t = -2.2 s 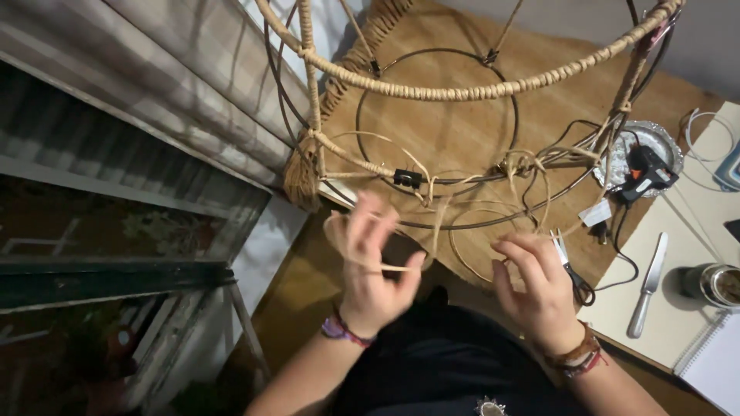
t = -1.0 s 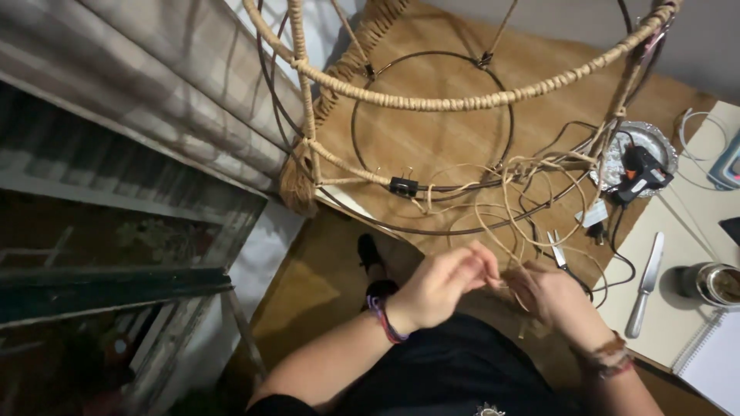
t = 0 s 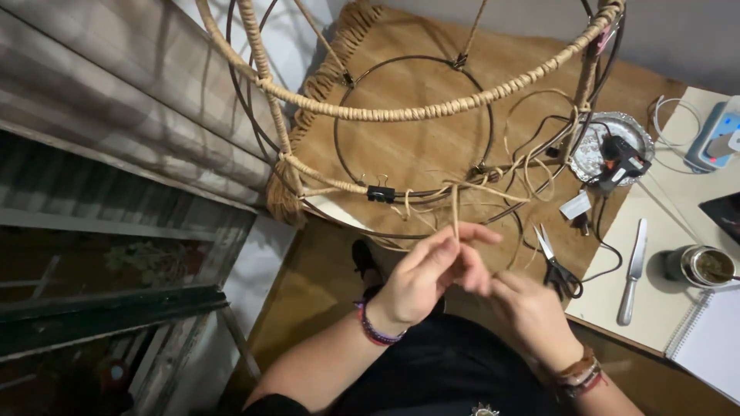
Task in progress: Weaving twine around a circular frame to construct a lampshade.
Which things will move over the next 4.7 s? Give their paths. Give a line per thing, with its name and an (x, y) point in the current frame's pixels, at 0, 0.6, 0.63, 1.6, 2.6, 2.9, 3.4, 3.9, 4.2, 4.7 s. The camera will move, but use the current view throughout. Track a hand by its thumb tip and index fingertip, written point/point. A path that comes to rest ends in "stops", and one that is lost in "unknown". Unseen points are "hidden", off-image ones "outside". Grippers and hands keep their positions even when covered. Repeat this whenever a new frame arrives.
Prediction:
long tan twine strand: (474, 220) (459, 227) (455, 228) (475, 210) (488, 209) (502, 202) (447, 214) (470, 207) (501, 207) (485, 230)
left hand: (462, 244)/(503, 244) (450, 276)/(489, 251) (452, 272)/(488, 258) (449, 228)/(478, 219) (469, 283)/(489, 274) (442, 282)/(459, 277) (460, 225)/(467, 198) (498, 221)/(504, 235) (475, 297)/(481, 285) (481, 333)/(478, 342)
right hand: (495, 298)/(497, 296) (490, 300)/(494, 301) (499, 298)/(496, 298) (521, 214)/(517, 201) (534, 239)/(552, 208) (579, 269)/(544, 276) (481, 275)/(473, 261) (527, 235)/(514, 228) (539, 252)/(507, 267) (519, 293)/(486, 277)

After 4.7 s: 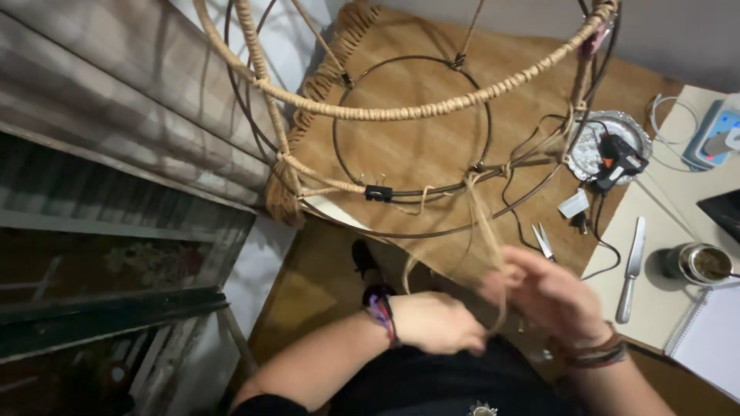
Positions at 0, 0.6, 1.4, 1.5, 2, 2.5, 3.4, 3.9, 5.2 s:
long tan twine strand: (486, 231) (467, 220) (467, 215) (458, 204) (480, 220) (480, 211) (499, 212) (499, 205) (508, 199)
left hand: (482, 333)/(480, 343) (470, 268)/(497, 251) (466, 282)/(499, 240) (467, 277)/(486, 254) (471, 326)/(465, 334) (448, 302)/(457, 303) (459, 277)/(470, 243) (520, 229)/(533, 217) (523, 223)/(529, 178)
right hand: (520, 294)/(487, 278) (499, 309)/(486, 310) (498, 297)/(485, 302) (490, 298)/(479, 289) (507, 283)/(480, 268) (523, 281)/(493, 275) (535, 223)/(538, 227) (515, 277)/(519, 278) (570, 260)/(555, 265)

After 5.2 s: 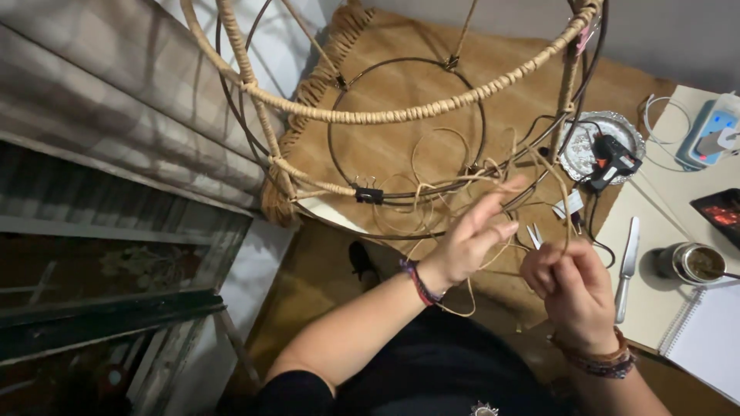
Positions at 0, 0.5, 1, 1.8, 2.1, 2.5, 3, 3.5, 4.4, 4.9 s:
long tan twine strand: (497, 202) (492, 221) (481, 223) (470, 230) (473, 232) (479, 220) (476, 231) (474, 237) (489, 231) (470, 233)
left hand: (512, 225)/(518, 181) (496, 313)/(503, 319) (477, 292)/(478, 319) (457, 296)/(456, 301) (450, 288)/(456, 282) (481, 261)/(507, 278) (469, 312)/(474, 309) (471, 328)/(470, 333) (457, 301)/(468, 293) (466, 291)/(505, 275)
right hand: (558, 262)/(545, 267) (526, 263)/(499, 252) (474, 298)/(456, 287) (541, 259)/(496, 224) (552, 290)/(485, 308) (466, 318)/(459, 303) (484, 304)/(457, 291) (493, 308)/(463, 274) (517, 291)/(488, 287) (485, 318)/(474, 321)

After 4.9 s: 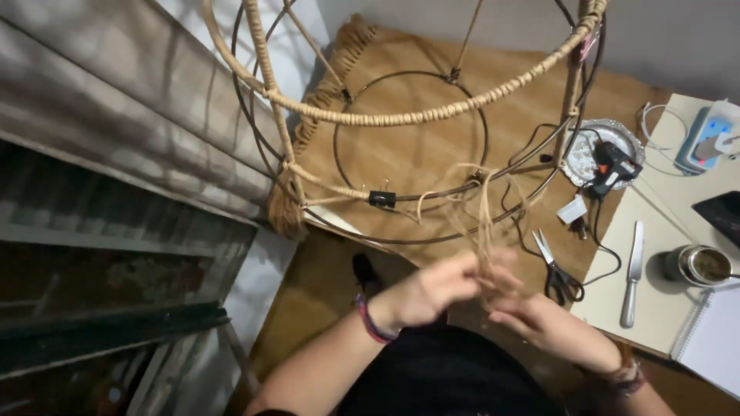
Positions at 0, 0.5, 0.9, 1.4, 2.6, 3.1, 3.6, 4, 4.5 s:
long tan twine strand: (483, 231) (498, 240) (475, 241) (491, 229) (519, 231) (465, 236) (477, 250) (485, 250) (488, 244)
left hand: (482, 286)/(521, 270) (492, 292)/(514, 280) (461, 260)/(475, 236) (497, 281)/(489, 286) (480, 310)/(487, 320) (472, 296)/(474, 307) (457, 305)/(466, 307) (467, 284)/(463, 294) (473, 295)/(472, 300)
right hand: (500, 316)/(488, 320) (494, 316)/(494, 323) (506, 299)/(488, 285) (529, 300)/(511, 220) (506, 290)/(483, 277) (531, 252)/(493, 247) (531, 267)/(509, 261) (514, 277)/(492, 271) (528, 265)/(490, 246)

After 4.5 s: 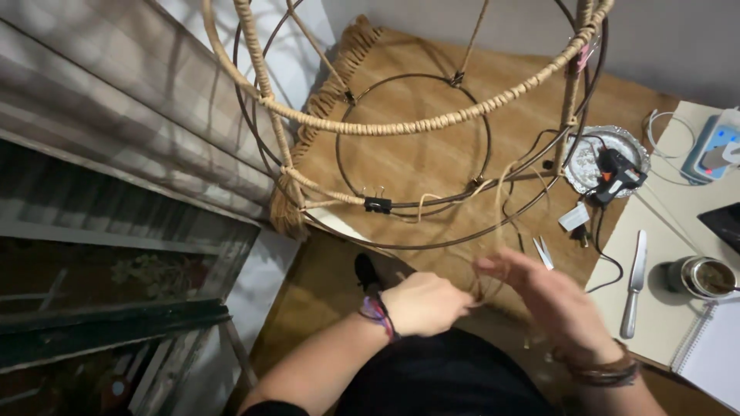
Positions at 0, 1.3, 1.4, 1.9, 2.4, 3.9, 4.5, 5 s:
long tan twine strand: (486, 254) (494, 222) (485, 243) (458, 258) (453, 247) (439, 252) (473, 251) (468, 265)
left hand: (469, 305)/(468, 310) (453, 262)/(466, 252) (462, 247)/(461, 222) (456, 226)/(486, 215) (453, 268)/(492, 236) (465, 299)/(500, 297) (465, 310)/(460, 325) (450, 324)/(476, 319)
right hand: (524, 278)/(488, 257) (543, 226)/(508, 227) (532, 257)/(518, 246) (470, 292)/(458, 279) (466, 310)/(466, 310) (510, 306)/(494, 316) (498, 301)/(472, 282) (517, 280)/(485, 279)

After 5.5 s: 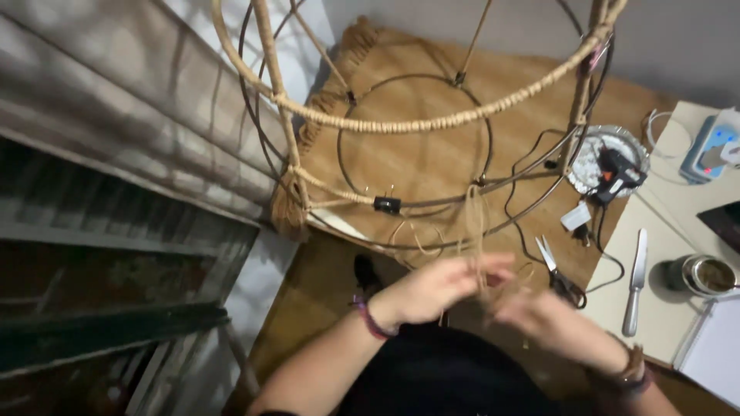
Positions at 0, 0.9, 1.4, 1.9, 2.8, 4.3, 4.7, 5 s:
long tan twine strand: (476, 260) (498, 259) (447, 284) (412, 280) (379, 259) (417, 247) (431, 253) (419, 263)
black binder clip: (387, 205) (387, 205) (387, 205) (387, 205) (319, 180) stops
left hand: (480, 277)/(506, 266) (478, 275)/(512, 262) (454, 278)/(485, 266) (401, 221)/(397, 186) (389, 229)/(400, 242) (394, 216)/(414, 214) (424, 251)/(407, 266) (417, 238)/(410, 246)
right hand: (506, 306)/(498, 320) (498, 304)/(487, 296) (508, 299)/(500, 294) (386, 205)/(394, 175) (311, 169)/(319, 163) (520, 245)/(504, 245) (426, 289)/(422, 280) (509, 272)/(491, 276)

